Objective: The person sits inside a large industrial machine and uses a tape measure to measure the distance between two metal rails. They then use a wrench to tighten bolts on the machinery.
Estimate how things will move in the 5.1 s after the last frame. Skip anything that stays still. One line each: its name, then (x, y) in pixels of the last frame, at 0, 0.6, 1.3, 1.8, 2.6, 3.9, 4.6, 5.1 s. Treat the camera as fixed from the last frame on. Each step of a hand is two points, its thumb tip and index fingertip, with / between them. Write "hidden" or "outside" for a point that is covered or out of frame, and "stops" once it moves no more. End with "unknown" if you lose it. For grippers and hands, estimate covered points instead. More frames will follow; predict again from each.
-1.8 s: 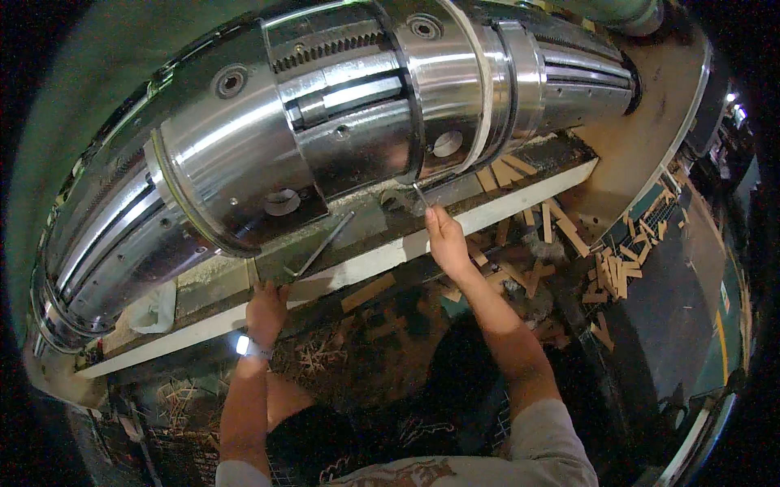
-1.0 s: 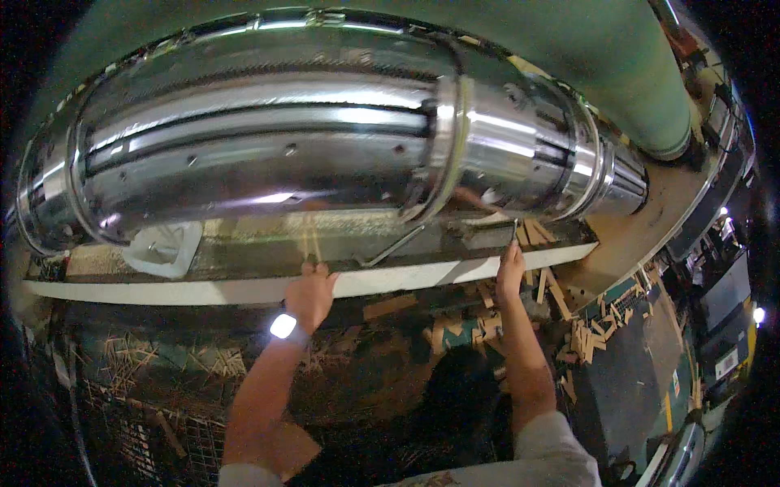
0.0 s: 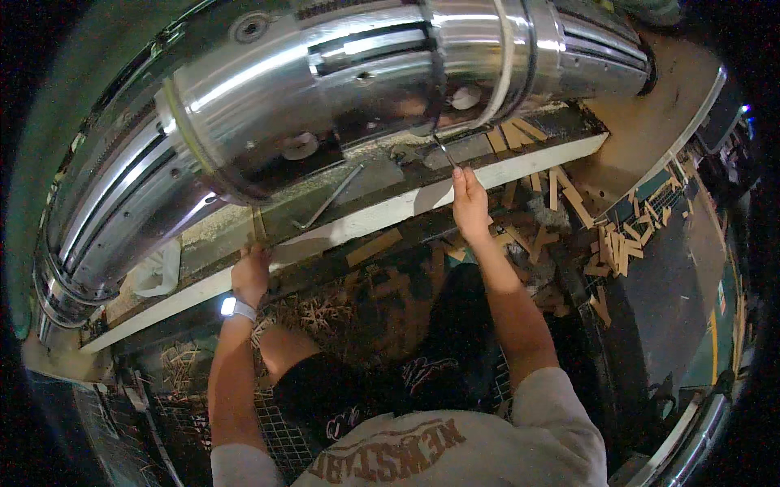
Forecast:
small metal hex key: (448, 157) (458, 139) (459, 147) (487, 156) (379, 152) (326, 219) (378, 165) (376, 171)
right hand: (457, 171)/(458, 186) (468, 143)/(476, 153) (468, 156)/(473, 169) (485, 169)/(486, 178) (394, 159)/(407, 155) (325, 203)/(325, 211) (379, 170)/(361, 169) (374, 179)/(359, 175)

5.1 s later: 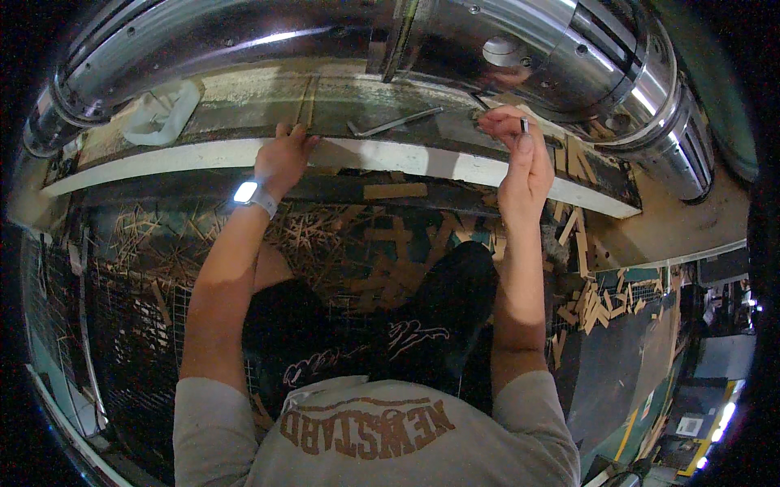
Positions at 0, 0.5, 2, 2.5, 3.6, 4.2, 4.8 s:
small metal hex key: (523, 125) (487, 120) (479, 131) (485, 115) (491, 121) (487, 124) (497, 123)
right hand: (521, 131)/(498, 118) (509, 121)/(488, 127) (472, 161)/(486, 136) (491, 118)/(485, 124) (514, 124)/(498, 124) (482, 148)/(516, 152) (494, 139)/(510, 127)

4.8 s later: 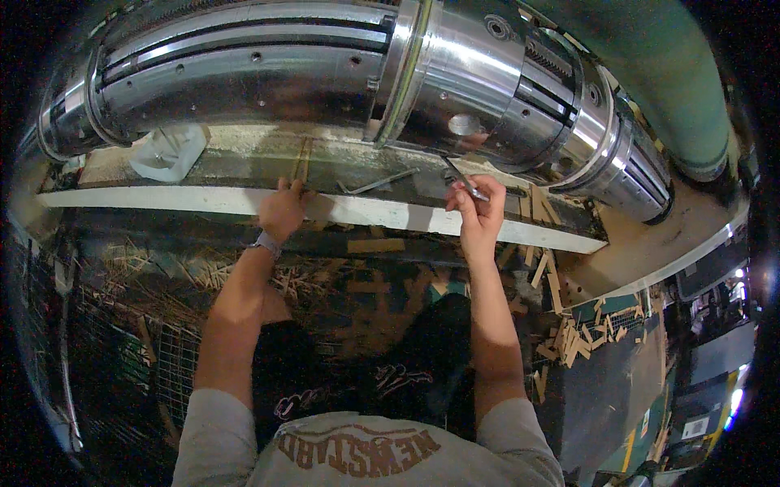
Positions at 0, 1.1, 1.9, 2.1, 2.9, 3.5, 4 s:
small metal hex key: (462, 178) (441, 171) (445, 167) (436, 174) (385, 192) (406, 189) (447, 173)
right hand: (460, 191)/(473, 180) (452, 181)/(452, 185) (452, 174)/(457, 179) (445, 176)/(438, 197) (423, 179)/(388, 180) (419, 178)/(406, 186) (449, 176)/(449, 189)

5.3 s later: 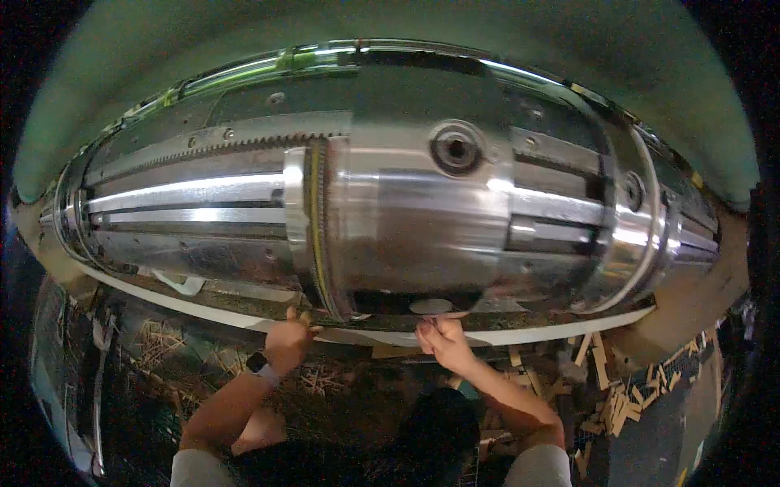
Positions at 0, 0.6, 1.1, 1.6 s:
small metal hex key: (434, 324) (441, 311) (452, 337) (409, 313)
left hand: (306, 326)/(303, 321) (314, 319)/(302, 301) (326, 314)/(312, 306) (326, 313)/(312, 303)
right hand: (418, 324)/(419, 334) (431, 310)/(429, 313) (465, 333)/(440, 341) (408, 338)/(419, 328)

